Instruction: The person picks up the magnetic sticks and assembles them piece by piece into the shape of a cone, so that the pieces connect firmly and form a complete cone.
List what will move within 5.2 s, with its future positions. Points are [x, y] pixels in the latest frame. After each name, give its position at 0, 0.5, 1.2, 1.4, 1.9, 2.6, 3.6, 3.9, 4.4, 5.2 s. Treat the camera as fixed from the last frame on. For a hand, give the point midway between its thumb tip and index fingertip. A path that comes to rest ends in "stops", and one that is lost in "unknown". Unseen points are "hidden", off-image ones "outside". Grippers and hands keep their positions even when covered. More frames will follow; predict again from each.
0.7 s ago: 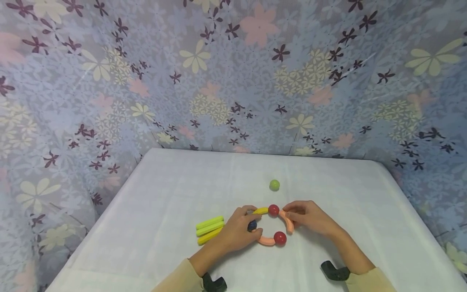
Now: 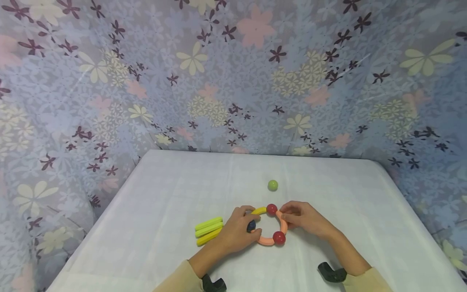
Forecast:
lime green straight magnetic stick: [208, 223] [208, 223] [208, 223] [208, 223] [210, 222] [213, 221] [220, 212] [231, 205] [249, 196] [267, 197]
left hand: [266, 223] [267, 224] [267, 224] [265, 220] [234, 212] [222, 219] [230, 206] [240, 198] [255, 191] [273, 192]

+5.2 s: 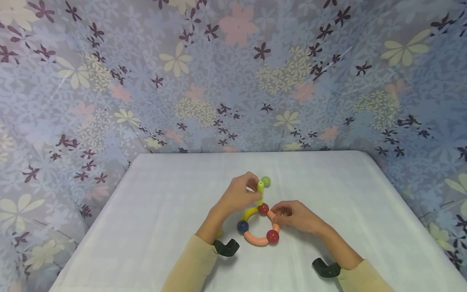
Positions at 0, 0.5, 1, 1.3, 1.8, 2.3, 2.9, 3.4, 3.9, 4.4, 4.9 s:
lime green straight magnetic stick: [200, 234] [200, 234] [200, 234] [200, 234] [200, 234] [200, 234] [207, 230] [207, 229] [205, 221] [207, 209] [220, 203]
left hand: [265, 189] [269, 192] [269, 192] [260, 192] [236, 200] [221, 215] [219, 227] [217, 226] [216, 214] [217, 202] [227, 198]

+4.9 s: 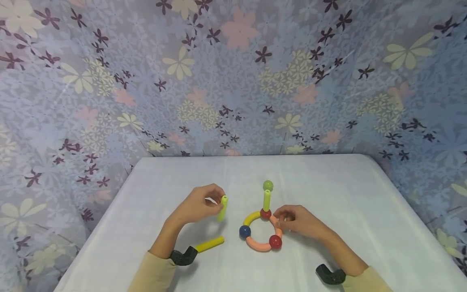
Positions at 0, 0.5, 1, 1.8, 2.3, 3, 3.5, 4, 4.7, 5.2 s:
peach curved magnetic stick: [277, 225] [278, 225] [278, 225] [278, 225] [277, 225] [275, 239] stops
lime green straight magnetic stick: [266, 201] [266, 201] [266, 201] [266, 201] [267, 200] [277, 209] stops
lime green straight magnetic stick: [223, 208] [236, 212] [242, 217] [243, 218] [243, 219] [245, 207] [248, 203] stops
yellow straight magnetic stick: [209, 244] [209, 244] [209, 244] [209, 244] [209, 244] [209, 244] [209, 244] [209, 244] [211, 237] [214, 229]
left hand: [230, 202] [242, 207] [247, 212] [251, 220] [251, 230] [251, 219] [243, 214] [223, 230] [221, 237] [224, 228]

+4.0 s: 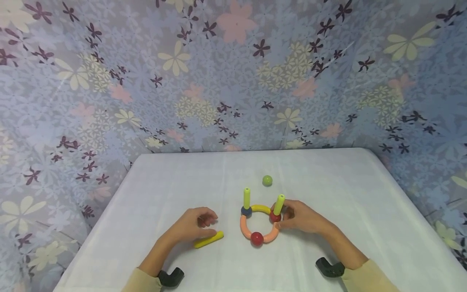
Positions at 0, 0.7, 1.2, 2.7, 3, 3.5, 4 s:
yellow straight magnetic stick: [209, 239] [210, 232] [213, 224] [243, 217] [249, 222] [254, 227] [255, 227]
left hand: [223, 225] [220, 232] [223, 223] [250, 215] [256, 219] [260, 226] [262, 225]

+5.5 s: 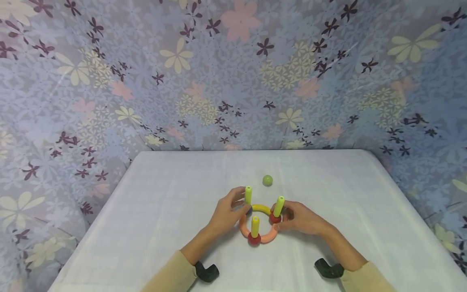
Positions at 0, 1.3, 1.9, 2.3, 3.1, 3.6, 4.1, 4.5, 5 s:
green magnetic ball: [268, 181] [268, 181] [267, 183] [268, 185] [265, 181] [258, 187] [254, 192] stops
right hand: [278, 219] [280, 188] [272, 182] [273, 184] [271, 180] [265, 186] [261, 192] [268, 193] [280, 208]

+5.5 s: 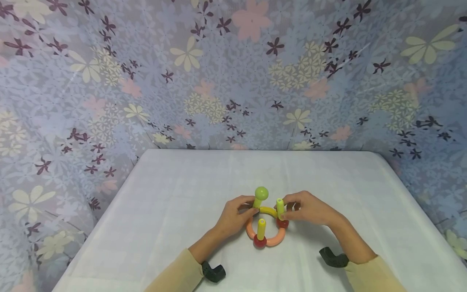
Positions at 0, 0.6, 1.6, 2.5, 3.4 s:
lime green straight magnetic stick: [280, 208] [275, 211] [275, 212] [271, 204] [272, 205]
yellow straight magnetic stick: [261, 230] [261, 230] [261, 230] [263, 224] [264, 218]
green magnetic ball: [261, 193] [264, 197] [268, 201] [265, 195] [265, 195]
right hand: [284, 214] [279, 214] [280, 216] [274, 222] [270, 226]

